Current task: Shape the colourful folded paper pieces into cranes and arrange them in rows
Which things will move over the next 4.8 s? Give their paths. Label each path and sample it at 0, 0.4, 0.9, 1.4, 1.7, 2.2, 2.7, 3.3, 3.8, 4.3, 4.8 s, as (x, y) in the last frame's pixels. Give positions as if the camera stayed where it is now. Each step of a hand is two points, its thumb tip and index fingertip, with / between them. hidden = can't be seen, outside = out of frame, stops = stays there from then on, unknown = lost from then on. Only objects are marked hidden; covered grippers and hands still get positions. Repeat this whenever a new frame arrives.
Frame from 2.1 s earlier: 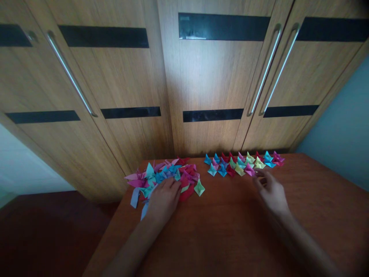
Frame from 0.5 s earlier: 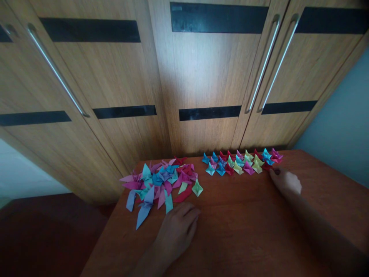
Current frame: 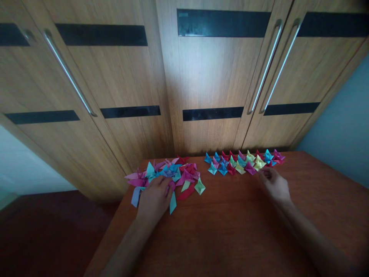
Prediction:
red paper boat: hidden hidden (193, 167) (213, 206) (266, 173) (280, 167) stops
magenta paper boat: (187, 176) (187, 176) (187, 176) (187, 176) (187, 176) (187, 176) (187, 176) (188, 174) (188, 173) (215, 205) (304, 168)
left hand: (171, 186)/(173, 182) (193, 166)/(191, 164) (191, 164)/(192, 163) (205, 202)/(206, 201) (206, 208)/(209, 207) (204, 212)/(209, 213) (200, 208)/(206, 208) (192, 181)/(194, 178) (185, 178)/(189, 173) (203, 207)/(212, 204) (200, 205)/(207, 204)
right hand: (260, 172)/(260, 172) (227, 187)/(224, 189) (226, 187)/(223, 188) (219, 206)/(217, 210) (275, 179)/(272, 177) (285, 172)/(290, 173) (286, 172)/(290, 172) (230, 187)/(226, 186) (228, 191)/(224, 189) (224, 206)/(222, 208) (307, 174)/(311, 176)

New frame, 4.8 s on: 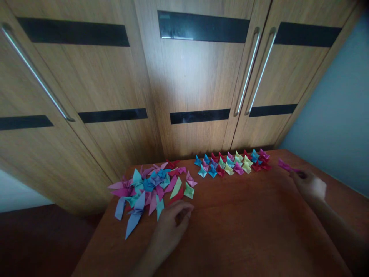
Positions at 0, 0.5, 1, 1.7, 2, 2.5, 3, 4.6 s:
magenta paper boat: (287, 167) (271, 162) (272, 163) stops
pink paper boat: (191, 180) (191, 180) (191, 180) (190, 182) (185, 182) (189, 198) (197, 226) (279, 172)
left hand: (189, 213)/(195, 212) (188, 213)/(195, 212) (183, 210)/(190, 207) (141, 211)/(140, 202) (141, 210)/(142, 200) (169, 217)/(172, 202) (189, 221)/(195, 224) (202, 216)/(206, 214)
right hand: (289, 172)/(293, 174) (275, 170)/(280, 170) unknown

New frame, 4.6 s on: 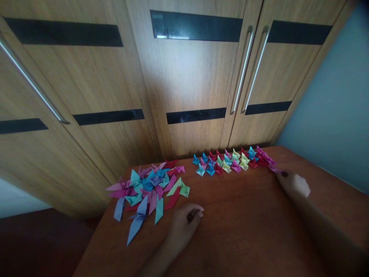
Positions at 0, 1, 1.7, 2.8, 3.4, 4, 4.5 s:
crimson paper boat: hidden hidden (173, 175) (263, 168) stops
bright pink paper boat: (179, 169) (179, 169) (179, 169) (179, 169) (179, 169) (179, 169) (185, 164)
left hand: (200, 214)/(204, 212) (173, 172)/(175, 171) (178, 178)/(177, 177) (193, 208)/(193, 207) (178, 198)/(181, 194) (181, 170)/(183, 168) (187, 166)/(188, 166)
right hand: (277, 169)/(275, 176) (218, 193)/(217, 194) (214, 197)/(212, 196) (268, 175)/(272, 175) (256, 176)/(258, 175) (220, 194)/(218, 197) (220, 193)/(219, 197)

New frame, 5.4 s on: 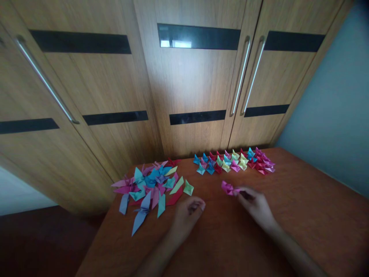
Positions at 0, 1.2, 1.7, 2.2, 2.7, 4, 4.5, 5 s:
bright pink paper boat: (229, 189) (252, 171) stops
turquoise paper boat: (170, 183) (170, 183) (170, 183) (174, 183) (207, 211) (244, 173) stops
left hand: (204, 206)/(205, 206) (203, 206)/(206, 206) (167, 187)/(171, 179) (168, 185)/(172, 182) (199, 211)/(206, 206) (194, 209)/(200, 206) (166, 183)/(169, 182) (194, 194)/(193, 189)
right hand: (237, 193)/(236, 193) (245, 179)/(247, 181) (214, 192)/(213, 196) (213, 193)/(213, 197) (213, 210)/(213, 214) (246, 176)/(252, 175) (212, 191)/(210, 193) (209, 195)/(207, 197)

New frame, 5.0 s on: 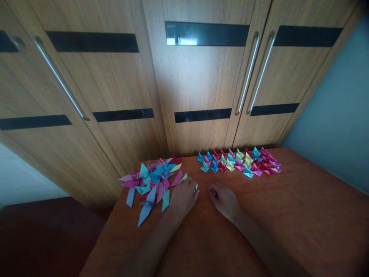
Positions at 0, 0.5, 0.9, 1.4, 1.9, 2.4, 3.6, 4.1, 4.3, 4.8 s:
light green paper boat: (195, 186) (208, 201) (238, 179) (238, 171) stops
lavender paper boat: hidden hidden hidden hidden hidden hidden (232, 181) (229, 172) stops
left hand: (197, 191)/(197, 186) (201, 197)/(209, 194) (190, 202)/(197, 198) (182, 201)/(188, 197) (167, 187)/(170, 182) (160, 176)/(163, 174) (199, 195)/(201, 191) (187, 204)/(192, 201) (171, 199)/(176, 194) (143, 186)/(149, 180)
right hand: (212, 192)/(210, 194) (214, 200)/(211, 202) (242, 184)/(243, 183) (241, 177)/(244, 178) (230, 183)/(233, 186) (214, 192)/(216, 196) (235, 187)/(237, 189) (231, 177)/(235, 180) (230, 181)/(234, 185) (224, 189)/(227, 193)

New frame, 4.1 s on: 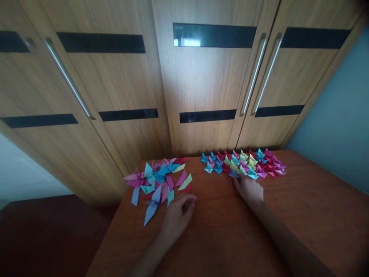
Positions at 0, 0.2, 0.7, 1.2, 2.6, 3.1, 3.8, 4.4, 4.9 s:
light pink paper boat: hidden hidden hidden hidden (223, 197) (226, 176) stops
mint paper boat: (148, 189) (148, 189) (148, 189) (148, 189) (148, 189) (148, 189) (148, 189) (147, 192) (185, 180)
left hand: (193, 204)/(197, 201) (177, 199)/(181, 194) (148, 184)/(154, 179) (149, 180)/(156, 181) (213, 191)/(217, 191) (200, 198)/(204, 197) (143, 194)/(145, 189) (139, 195)/(143, 191) (177, 184)/(179, 182)
right hand: (236, 178)/(240, 181) (234, 182)/(239, 186) (229, 190)/(232, 194) (230, 190)/(231, 194) (230, 197)/(230, 201) (229, 179)/(231, 183) (221, 191)/(224, 197) (217, 195)/(220, 201) (219, 197)/(222, 204)

